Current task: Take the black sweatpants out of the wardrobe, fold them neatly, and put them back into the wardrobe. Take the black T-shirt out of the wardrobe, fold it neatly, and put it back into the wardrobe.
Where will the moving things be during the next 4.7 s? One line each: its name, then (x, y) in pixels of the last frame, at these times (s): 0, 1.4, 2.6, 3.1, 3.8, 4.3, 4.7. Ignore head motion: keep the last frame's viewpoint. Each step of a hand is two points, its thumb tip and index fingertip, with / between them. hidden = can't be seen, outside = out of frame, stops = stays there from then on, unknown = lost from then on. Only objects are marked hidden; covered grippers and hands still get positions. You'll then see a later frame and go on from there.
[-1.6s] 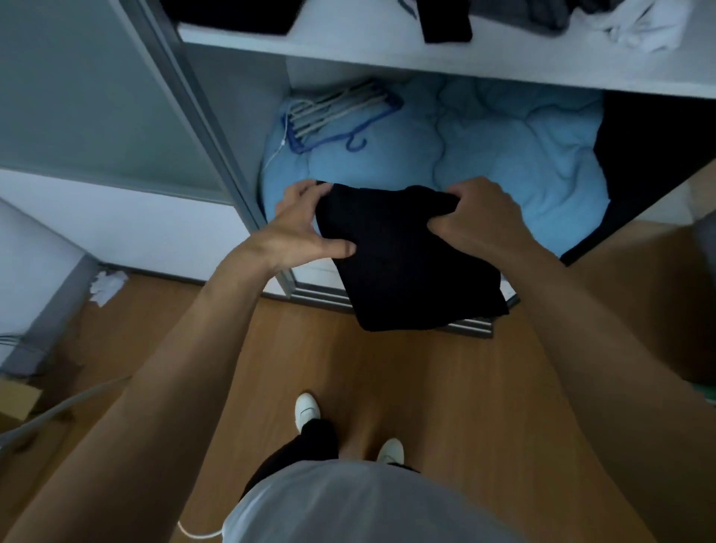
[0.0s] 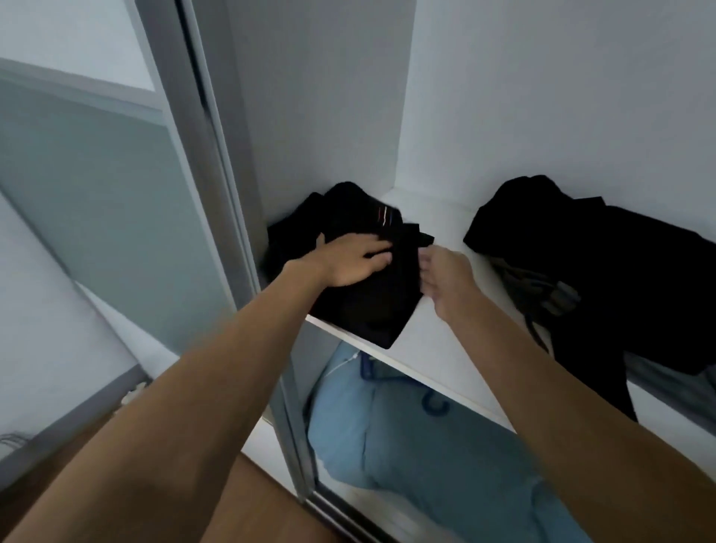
black sweatpants: (356, 280) (364, 271) (352, 256) stops
black T-shirt: (610, 274) (610, 274) (599, 278) (604, 315) (554, 295) (536, 442) (445, 481)
left hand: (390, 250)/(391, 235) (347, 234)/(345, 223) (589, 250)/(567, 283) (550, 298)/(560, 286) (508, 292)/(512, 306) (485, 410)/(504, 388) (453, 491)/(473, 493)
right hand: (418, 251)/(409, 250) (430, 270)/(432, 291) (689, 241)/(691, 248) (591, 375)/(594, 384) (654, 263)/(641, 244) (522, 516)/(476, 497) (481, 441)/(464, 430)

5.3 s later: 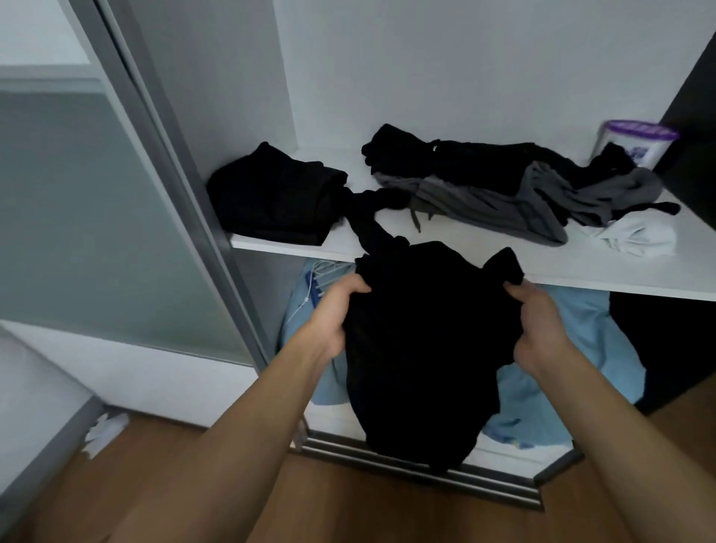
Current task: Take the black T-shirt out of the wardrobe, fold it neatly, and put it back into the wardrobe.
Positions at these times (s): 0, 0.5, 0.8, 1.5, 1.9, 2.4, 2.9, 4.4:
black T-shirt: (425, 347) (440, 406) (425, 441) (348, 446) (354, 488) (396, 442) (386, 433) (363, 517)
left hand: (373, 291)/(385, 292) (357, 316)/(385, 314) (363, 314)/(389, 318) (323, 248)/(312, 259) (442, 319)/(422, 316) (341, 335)/(319, 345) (306, 301)/(307, 309) (327, 454)/(298, 445)
right hand: (498, 287)/(488, 274) (489, 329)/(485, 321) (421, 338)/(414, 344) (431, 431)/(456, 465) (427, 343)/(408, 306) (467, 297)/(459, 291) (463, 346)/(455, 349) (444, 534)/(453, 525)

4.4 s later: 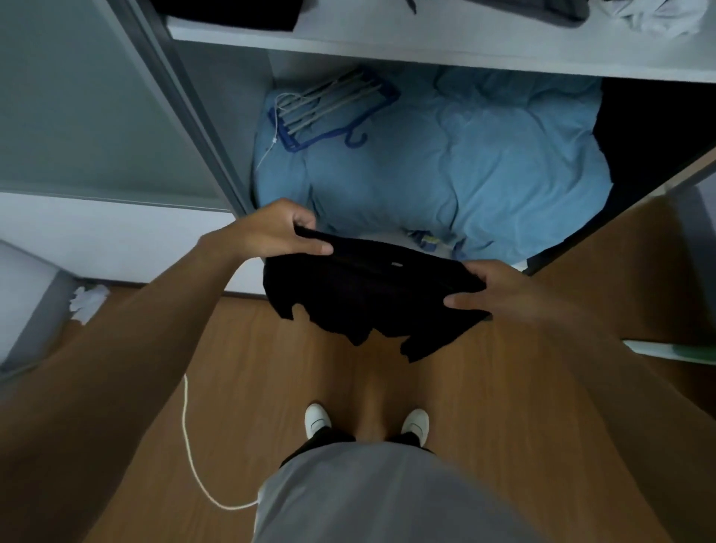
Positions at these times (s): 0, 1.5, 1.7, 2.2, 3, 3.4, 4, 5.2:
black T-shirt: (375, 291) (415, 313) (417, 324) (414, 334) (405, 329) (393, 335) (384, 348) (372, 317)
left hand: (332, 253)/(303, 247) (432, 279)/(433, 281) (429, 308)/(419, 282) (419, 292)/(437, 285) (407, 297)/(406, 284) (372, 293)/(386, 285) (385, 306)/(378, 311) (319, 279)/(336, 279)
right hand: (443, 301)/(449, 296) (450, 257)/(437, 268) (449, 263)/(435, 275) (441, 295)/(446, 269) (427, 272)/(425, 271) (411, 321)/(413, 325) (387, 300)/(398, 301) (429, 312)/(406, 304)

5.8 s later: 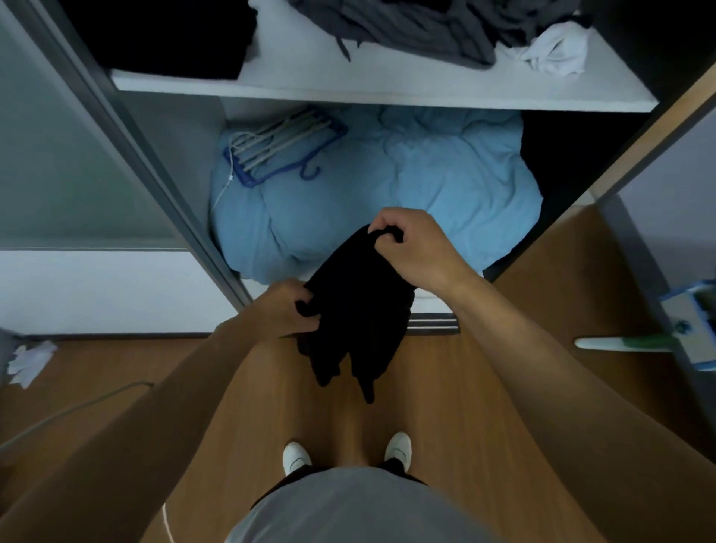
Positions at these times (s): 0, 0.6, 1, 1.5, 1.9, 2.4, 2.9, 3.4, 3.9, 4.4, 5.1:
black T-shirt: (358, 302) (372, 294) (335, 310) (337, 313) (356, 325) (377, 330) (392, 320) (358, 345) (352, 316) (358, 329) (371, 321)
left hand: (319, 321)/(300, 324) (330, 341)/(326, 336) (245, 287)/(251, 290) (224, 274)/(233, 265) (272, 278)/(275, 273) (334, 308)/(343, 300) (350, 308)/(366, 317) (342, 269)/(341, 275) (320, 258)/(326, 271) (337, 252)/(352, 269) (320, 292)/(344, 297)
right hand: (388, 239)/(370, 242) (407, 210)/(391, 215) (440, 267)/(412, 268) (353, 296)/(382, 291) (378, 300)/(364, 296) (360, 288)/(347, 279) (384, 260)/(369, 258) (378, 299)/(376, 317) (399, 291)/(395, 278) (422, 273)/(402, 282) (385, 290)/(379, 287)

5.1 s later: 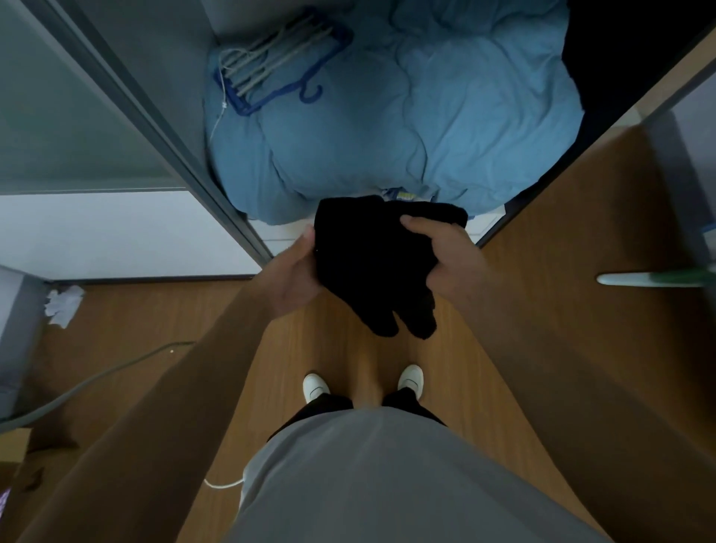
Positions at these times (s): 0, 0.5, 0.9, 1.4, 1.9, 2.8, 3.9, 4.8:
black T-shirt: (378, 257) (373, 277) (384, 268) (371, 262) (368, 252) (360, 221) (337, 176) (374, 137)
left hand: (321, 226)/(349, 232) (353, 202)/(361, 213) (334, 221)/(349, 227) (290, 191)/(312, 199) (282, 182)/(298, 191) (273, 183)/(298, 157) (262, 129)/(256, 105) (307, 94)/(314, 95)
right hand: (394, 222)/(387, 220) (420, 232)/(408, 231) (414, 212)/(398, 217) (430, 211)/(416, 215) (439, 199)/(433, 207) (436, 201)/(439, 157) (403, 169)/(395, 135) (467, 23)/(433, 36)

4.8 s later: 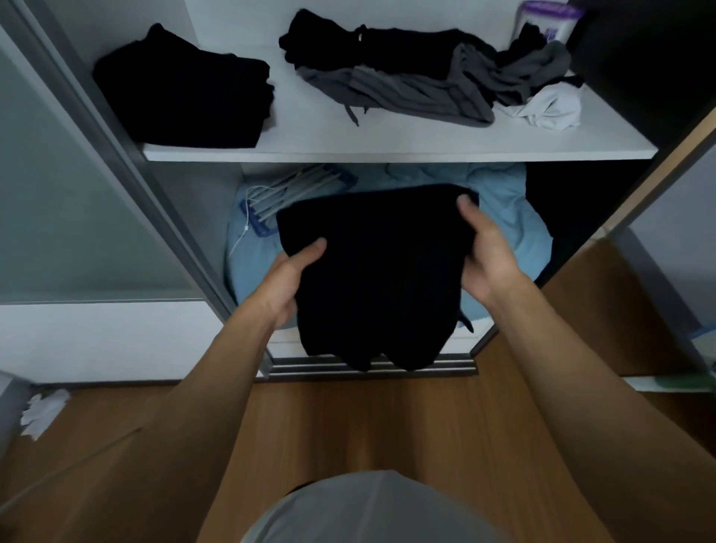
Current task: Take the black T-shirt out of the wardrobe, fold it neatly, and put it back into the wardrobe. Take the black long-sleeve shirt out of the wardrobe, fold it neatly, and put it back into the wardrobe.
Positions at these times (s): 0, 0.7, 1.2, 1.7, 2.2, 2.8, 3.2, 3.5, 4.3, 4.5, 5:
black T-shirt: (380, 274) (313, 288) (264, 224) (175, 15) (186, 47) (203, 72) (215, 102) (207, 91) (180, 92) stops
black long-sleeve shirt: (397, 51) (397, 51) (397, 51) (397, 51) (397, 51) (397, 51) (397, 51) (397, 51) (397, 51) outside outside
left hand: (327, 243)/(331, 240) (262, 264)/(265, 263) (192, 194)/(201, 201) (105, 23)/(110, 43) (146, 36)/(151, 57) (152, 42)/(132, 9) (198, 71)/(165, 58) (196, 62)/(164, 42) (364, 39)/(369, 42) (367, 38)/(373, 58) (365, 22)/(367, 36)
right hand: (449, 201)/(424, 206) (358, 252)/(381, 257) (326, 178)/(326, 188) outside outside/(218, 15) (199, 32)/(202, 36) (185, 47)/(186, 49) (232, 51)/(235, 48) (402, 72)/(403, 48) (395, 52)/(395, 44) (412, 39)/(407, 45)

